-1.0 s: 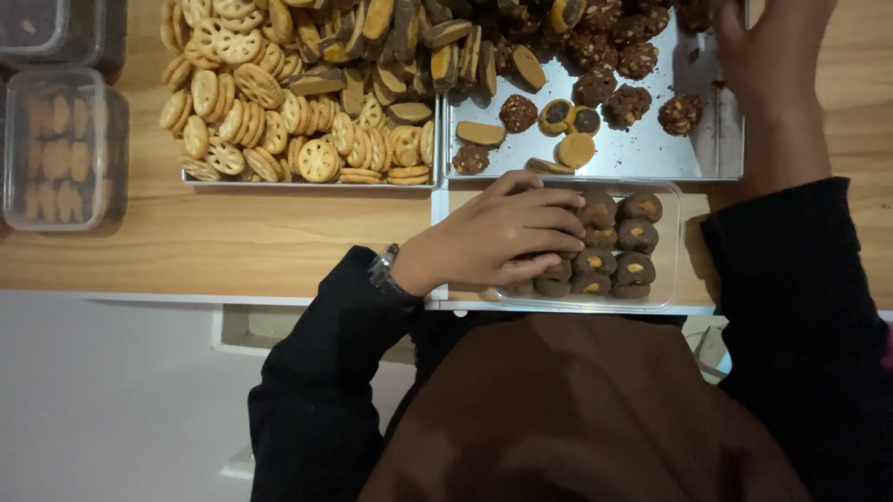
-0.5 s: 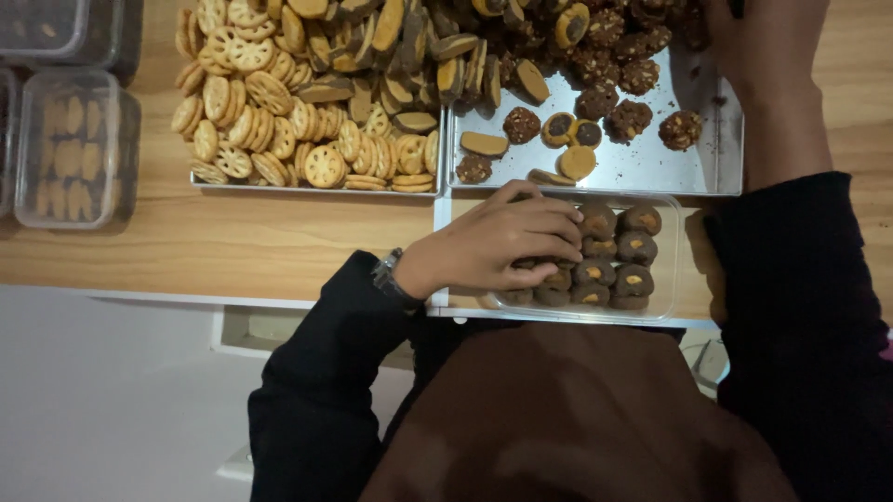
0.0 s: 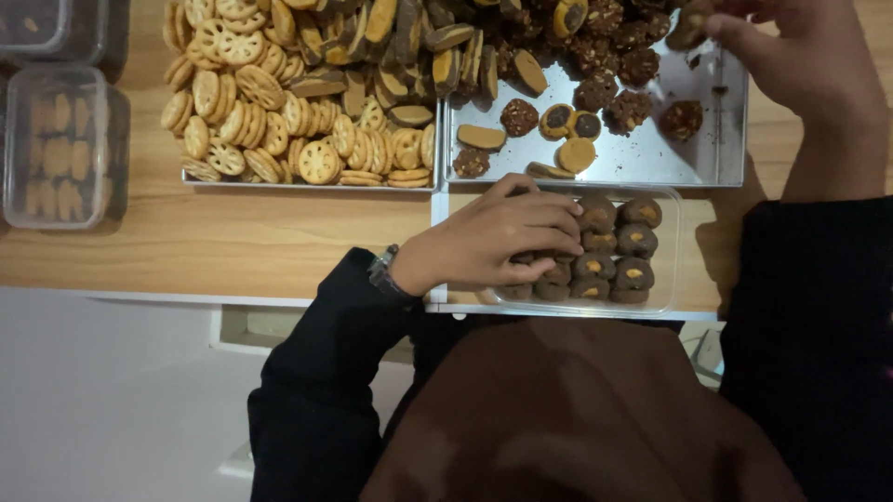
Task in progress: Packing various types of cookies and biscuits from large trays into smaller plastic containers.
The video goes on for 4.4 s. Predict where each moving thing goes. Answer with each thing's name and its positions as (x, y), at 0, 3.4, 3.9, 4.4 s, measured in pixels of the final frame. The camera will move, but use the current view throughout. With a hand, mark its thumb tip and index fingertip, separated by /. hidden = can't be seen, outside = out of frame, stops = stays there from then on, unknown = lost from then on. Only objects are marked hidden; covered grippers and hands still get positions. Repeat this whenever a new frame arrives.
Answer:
dark chocolate cookie with nut: hidden (701, 61) (637, 237) (632, 228)
left hand: (556, 261)/(578, 253) (575, 268)/(609, 255) (573, 267)/(605, 256) (572, 264)/(600, 251)
right hand: (708, 19)/(705, 16) (713, 45)/(712, 35) (635, 234)/(621, 228) (662, 252)/(635, 210)

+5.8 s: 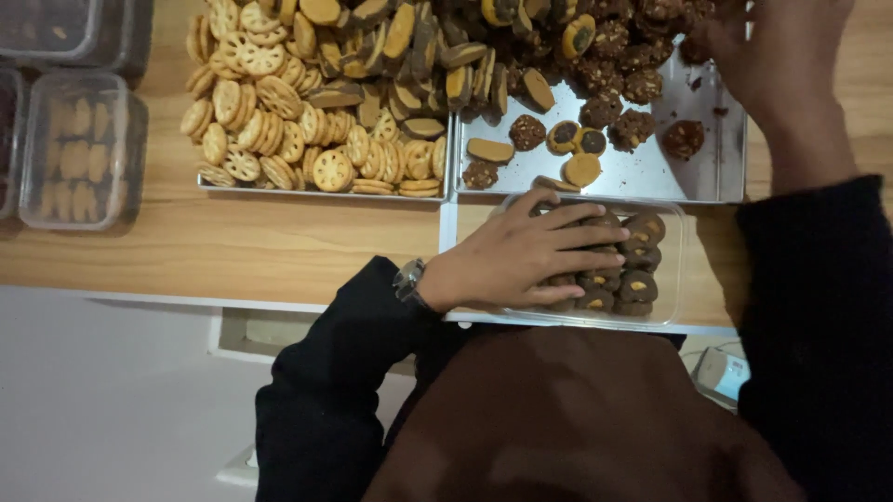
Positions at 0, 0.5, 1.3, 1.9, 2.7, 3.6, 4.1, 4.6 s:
dark chocolate cookie with nut: hidden (699, 43) (685, 138) (636, 244) (637, 234) hidden hidden hidden
left hand: (584, 290)/(626, 253) (583, 287)/(623, 255) (580, 286)/(622, 258) (582, 270)/(601, 256) (628, 296)/(565, 273) (515, 156)/(561, 143) (512, 150)/(552, 137) (467, 115)/(451, 55)

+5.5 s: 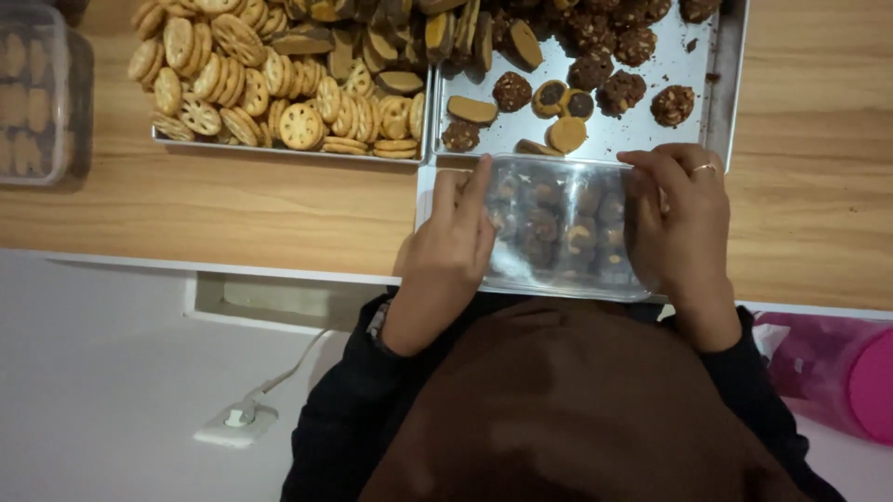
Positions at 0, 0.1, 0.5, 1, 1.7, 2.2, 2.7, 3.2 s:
clear plastic container of chocolate cookies: (561, 231) (561, 231) (561, 231) (561, 231) (561, 231) (571, 245) (487, 236) (32, 51)
clear plastic lid: (564, 227) (565, 230) (567, 237) (563, 236) (563, 236) (567, 244) (469, 246) outside
left hand: (485, 212)/(486, 158) (484, 218)/(488, 161) (464, 218)/(496, 172) (484, 204)/(500, 164) (585, 279)/(571, 186) (478, 244)/(460, 248) (386, 223)/(364, 188) outside
right hand: (644, 174)/(622, 159) (644, 175)/(624, 158) (648, 186)/(615, 174) (620, 204)/(606, 172) (591, 251)/(597, 189) (719, 227)/(704, 198) (693, 221)/(693, 200) (678, 222)/(688, 201)

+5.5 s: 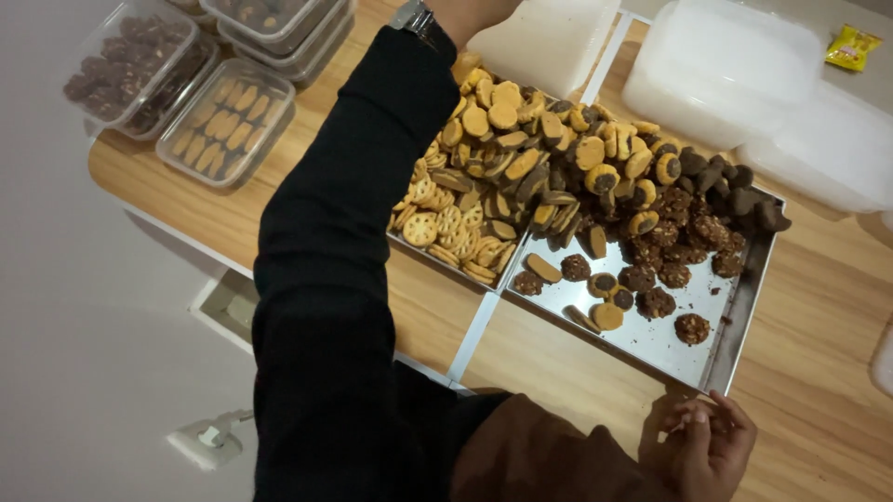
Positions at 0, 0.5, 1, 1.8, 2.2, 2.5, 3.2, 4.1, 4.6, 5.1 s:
clear plastic container: (537, 35) (539, 36) (541, 38) (665, 317) (653, 291) (785, 356) (651, 266) (641, 302) stops
chocolate nut cluster cookie: hidden hidden hidden hidden hidden hidden hidden (755, 223) (755, 223) (735, 217)
right hand: (699, 411)/(714, 395) (703, 409)/(715, 393) (711, 411)/(725, 391) (702, 372)/(724, 325) (735, 315)/(741, 304) (845, 387)/(831, 370) (705, 298)/(722, 277) (745, 272)/(753, 248) (705, 242)/(715, 223) (700, 248)/(711, 238)

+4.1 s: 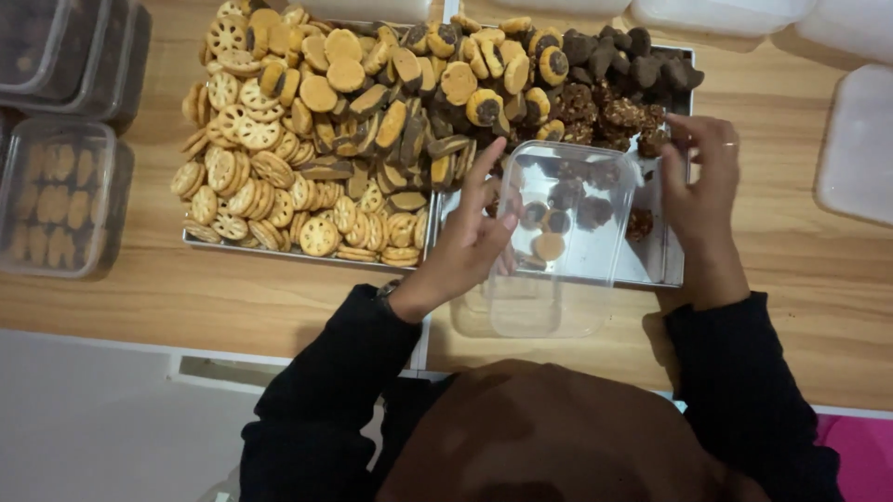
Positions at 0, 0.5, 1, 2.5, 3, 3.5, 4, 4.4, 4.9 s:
clear plastic container: (562, 237) (559, 232) (562, 229) (554, 264) stops
chocolate nut cluster cookie: (653, 132) (653, 132) (613, 123) (510, 200) (503, 202) (503, 195) stops
chocolate nut cluster cookie: hidden hidden hidden hidden hidden hidden (598, 160) (600, 156) (613, 143)
left hand: (515, 214)/(499, 140) (514, 210)/(502, 144) (519, 210)/(505, 144) (523, 241)/(530, 174) (512, 228)/(525, 173) (514, 224)/(524, 174) stops
right hand: (671, 149)/(670, 122) (623, 131)/(625, 108) (620, 139)/(627, 125) (533, 220)/(543, 209) (531, 228)/(528, 218) (591, 163)/(593, 134) (578, 167)/(594, 148) (582, 164)/(599, 130) (604, 163)/(624, 124)

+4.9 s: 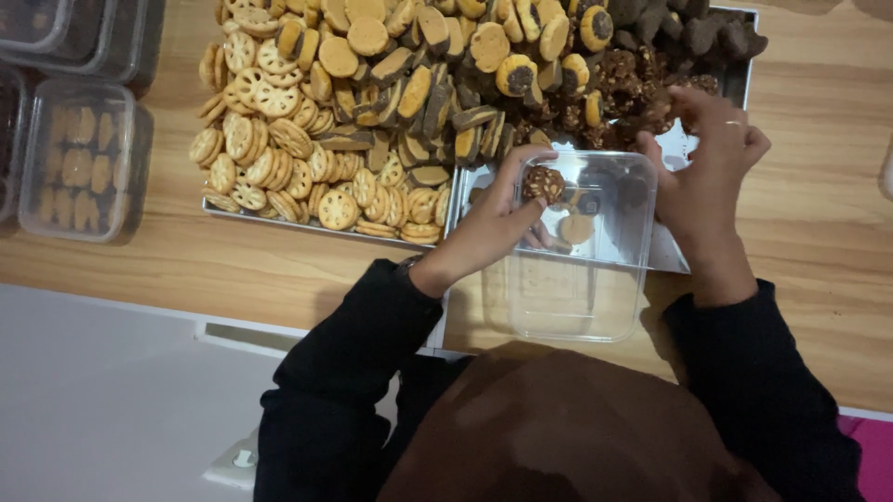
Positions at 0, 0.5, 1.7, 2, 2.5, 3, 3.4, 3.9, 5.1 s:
chocolate nut cluster cookie: (656, 117) (652, 138) (536, 216) stops
chocolate nut cluster cookie: hidden hidden (629, 130) (629, 130) (629, 130) (624, 133) (644, 129) (620, 160) (577, 182)
left hand: (546, 203)/(556, 154) (539, 201)/(552, 150) (534, 232)/(549, 140) (555, 229)/(549, 141) (555, 220)/(550, 146) (556, 221)/(552, 144) (550, 221)/(550, 141) (556, 224)/(550, 140) (548, 224)/(556, 147)
right hand: (643, 139)/(670, 95) (641, 155)/(665, 122) (551, 235)/(553, 212) (628, 174)/(621, 165) (611, 155)/(624, 116) (593, 158)/(624, 125) (645, 145)/(669, 115) (606, 179)/(638, 146) (567, 207)/(602, 168)

